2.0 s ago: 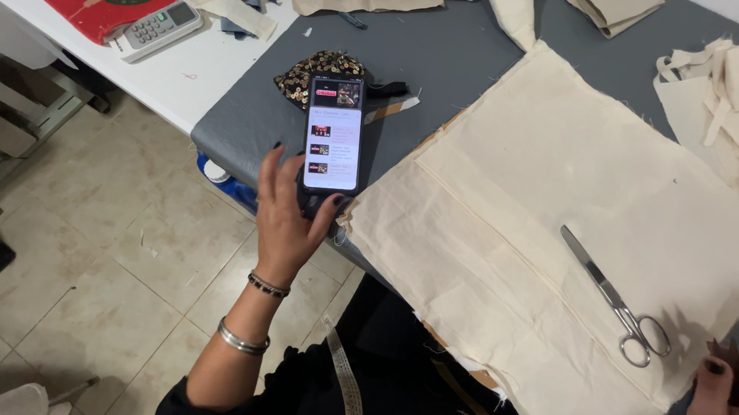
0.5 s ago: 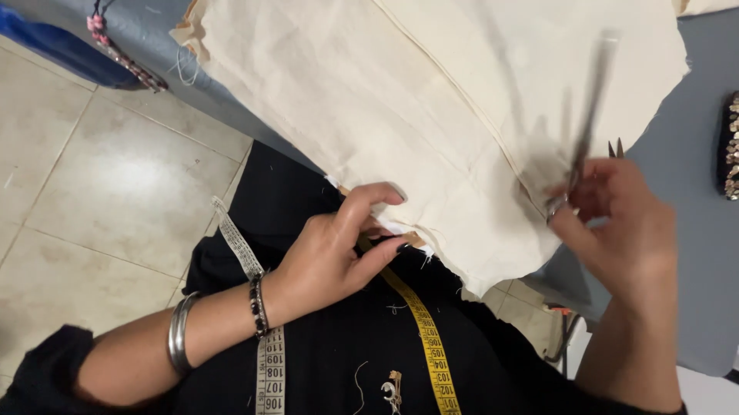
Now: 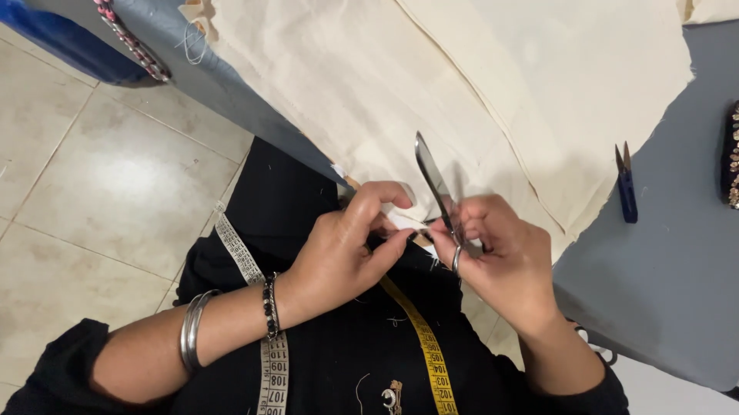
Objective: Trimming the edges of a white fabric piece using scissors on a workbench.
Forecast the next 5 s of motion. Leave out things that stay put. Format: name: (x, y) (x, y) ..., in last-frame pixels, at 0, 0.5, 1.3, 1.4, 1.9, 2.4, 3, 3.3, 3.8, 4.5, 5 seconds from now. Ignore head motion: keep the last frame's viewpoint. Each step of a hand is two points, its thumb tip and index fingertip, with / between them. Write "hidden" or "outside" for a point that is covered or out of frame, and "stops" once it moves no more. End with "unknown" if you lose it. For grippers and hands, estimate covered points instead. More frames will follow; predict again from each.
large silver scissors: (445, 205) (477, 184) (470, 300) (469, 291) (473, 284) (474, 278) (474, 277) (479, 279) (408, 219) (432, 192) (481, 231)
large off-white fabric piece: (456, 75) (475, 82) (470, 77) (471, 75) (468, 74) (463, 69) stops
left hand: (409, 238)/(404, 206) (412, 239)/(428, 227) (411, 236)/(431, 214) (410, 237)/(430, 213) (407, 238)/(429, 209) (404, 237)/(426, 208) (402, 235)/(424, 209) (404, 238)/(424, 209) (401, 242)/(379, 251) (401, 234)/(390, 243) (399, 220)/(384, 244)
right hand: (435, 232)/(457, 225) (451, 250)/(496, 239) (466, 345)/(484, 319) (464, 337)/(491, 317) (464, 325)/(501, 309) (462, 317)/(497, 295) (462, 318)/(496, 295) (470, 329)/(502, 308) (419, 235)/(425, 228) (429, 217)/(444, 222) (450, 319)/(477, 257)

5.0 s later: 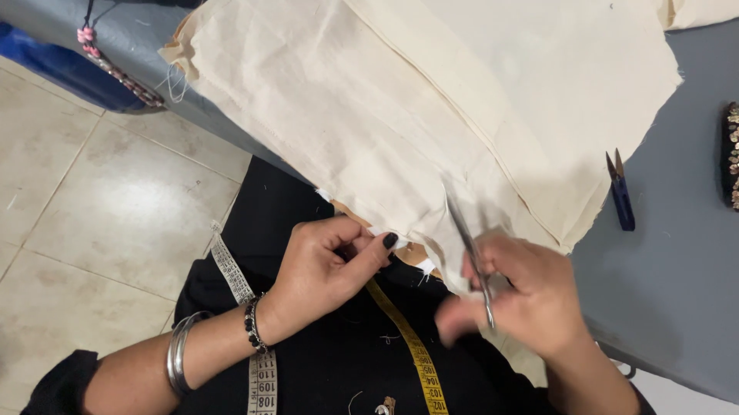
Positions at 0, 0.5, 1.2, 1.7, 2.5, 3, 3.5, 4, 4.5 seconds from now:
large silver scissors: (470, 248) (467, 296) (462, 289) (457, 263) (427, 212) (468, 298) (460, 288) (487, 292) (411, 219)
right hand: (444, 338)/(470, 273) (454, 341)/(497, 322) (452, 323)/(494, 311) (440, 282)/(454, 272) (420, 253)/(441, 244) (456, 345)/(492, 323) (447, 329)/(484, 309) (462, 348)/(477, 303) (414, 238)/(429, 240)

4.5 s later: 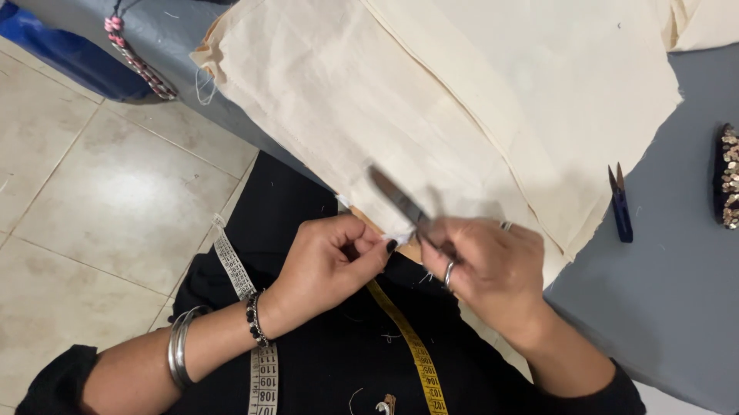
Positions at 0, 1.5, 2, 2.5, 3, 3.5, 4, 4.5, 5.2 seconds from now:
large silver scissors: (420, 221) (458, 291) (490, 279) (402, 229) (467, 300) (459, 300) (454, 290) (472, 299) (415, 212)
large off-white fabric piece: (450, 97) (444, 108) (446, 103) (451, 105) (443, 111) (437, 115) (436, 113) (443, 111) (452, 103)
left hand: (389, 246)/(379, 254) (385, 236)/(374, 264) (383, 243)/(372, 263) (382, 245)/(374, 254) (381, 243)/(351, 268) (377, 240)/(352, 272) (373, 241)/(359, 270) (378, 254)/(374, 261) (381, 253)/(376, 256)
right hand: (422, 240)/(438, 243) (445, 333)/(487, 311) (459, 337)/(481, 310) (416, 246)/(422, 235) (454, 375)/(474, 316) (443, 348)/(491, 333) (441, 326)/(480, 306) (452, 354)/(454, 306) (413, 233)/(432, 242)

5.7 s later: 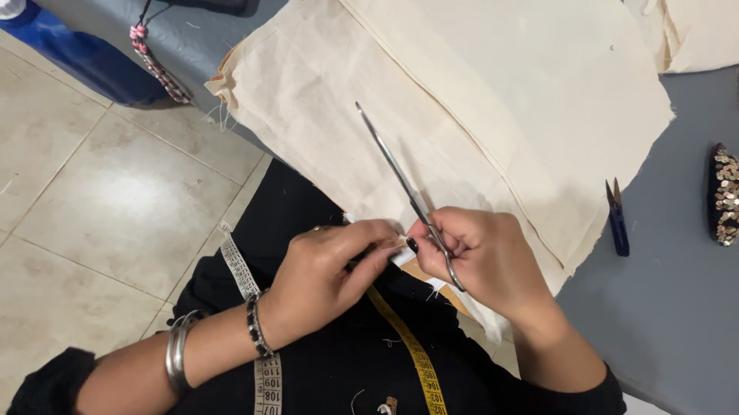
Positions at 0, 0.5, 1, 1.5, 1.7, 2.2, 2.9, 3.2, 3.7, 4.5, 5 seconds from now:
large silver scissors: (412, 198) (460, 209) (460, 304) (450, 287) (450, 284) (430, 260) (405, 197) (435, 230) (446, 298) (439, 293) (366, 220)
large off-white fabric piece: (450, 104) (447, 103) (442, 116) (443, 113) (442, 112) (445, 109) (441, 111) (440, 110) (431, 115) (429, 113) (440, 110)
left hand: (391, 251)/(391, 233) (384, 248)/(402, 239) (386, 251)/(399, 235) (377, 250)/(397, 229) (377, 250)/(396, 227) (368, 253)/(353, 247) (373, 244)/(366, 253) (365, 225)/(347, 246) (360, 220)/(351, 245) (356, 221)/(351, 246) (355, 231)/(351, 242)
right hand: (417, 246)/(414, 245) (433, 272)/(461, 262) (452, 354)/(486, 329) (441, 337)/(472, 307) (441, 325)/(477, 305) (422, 291)/(425, 250) (408, 220)/(428, 231) (417, 300)/(460, 266) (436, 357)/(478, 328) (430, 355)/(474, 321) (381, 239)/(385, 219)

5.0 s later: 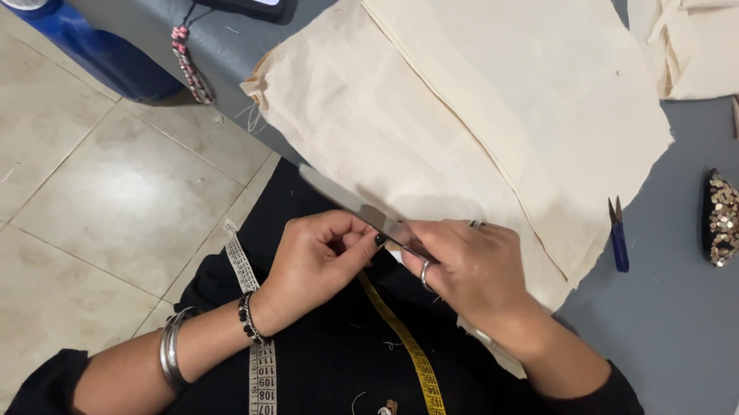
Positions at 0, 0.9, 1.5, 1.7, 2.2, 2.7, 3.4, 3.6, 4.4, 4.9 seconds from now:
large silver scissors: (387, 226) (459, 266) (445, 290) (443, 287) (445, 285) (385, 222) (405, 195) (460, 274) (440, 280) (448, 280)
left hand: (375, 236)/(370, 247) (384, 222)/(363, 243) (380, 221)/(369, 246) (379, 221)/(368, 249) (377, 219)/(368, 248) (375, 234)/(369, 249) (379, 223)/(374, 225) (378, 215)/(369, 232) (371, 215)/(365, 241) (368, 216)/(363, 242)
right hand: (400, 246)/(406, 226) (431, 347)/(459, 290) (430, 343)/(480, 322) (429, 336)/(478, 316) (439, 327)/(484, 313) (397, 246)/(402, 224) (411, 219)/(427, 226) (429, 336)/(455, 293) (429, 327)/(469, 305) (438, 324)/(474, 296)

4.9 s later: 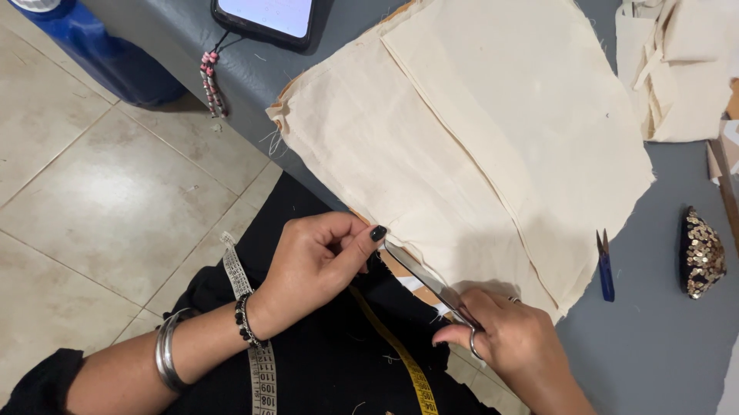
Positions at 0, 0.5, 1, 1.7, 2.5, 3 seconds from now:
large silver scissors: (447, 297) (468, 269) (401, 216) (467, 258) (438, 301) (438, 297)
left hand: (379, 232)/(371, 257) (379, 247)/(377, 250) (378, 246)/(371, 255) (376, 225)/(371, 241) (374, 225)/(367, 244) (372, 224)/(362, 247)
right hand: (436, 341)/(472, 314) (442, 302)/(446, 274) (425, 235)/(424, 252) (427, 340)/(464, 295) (423, 349)/(465, 329) (423, 342)/(464, 323)

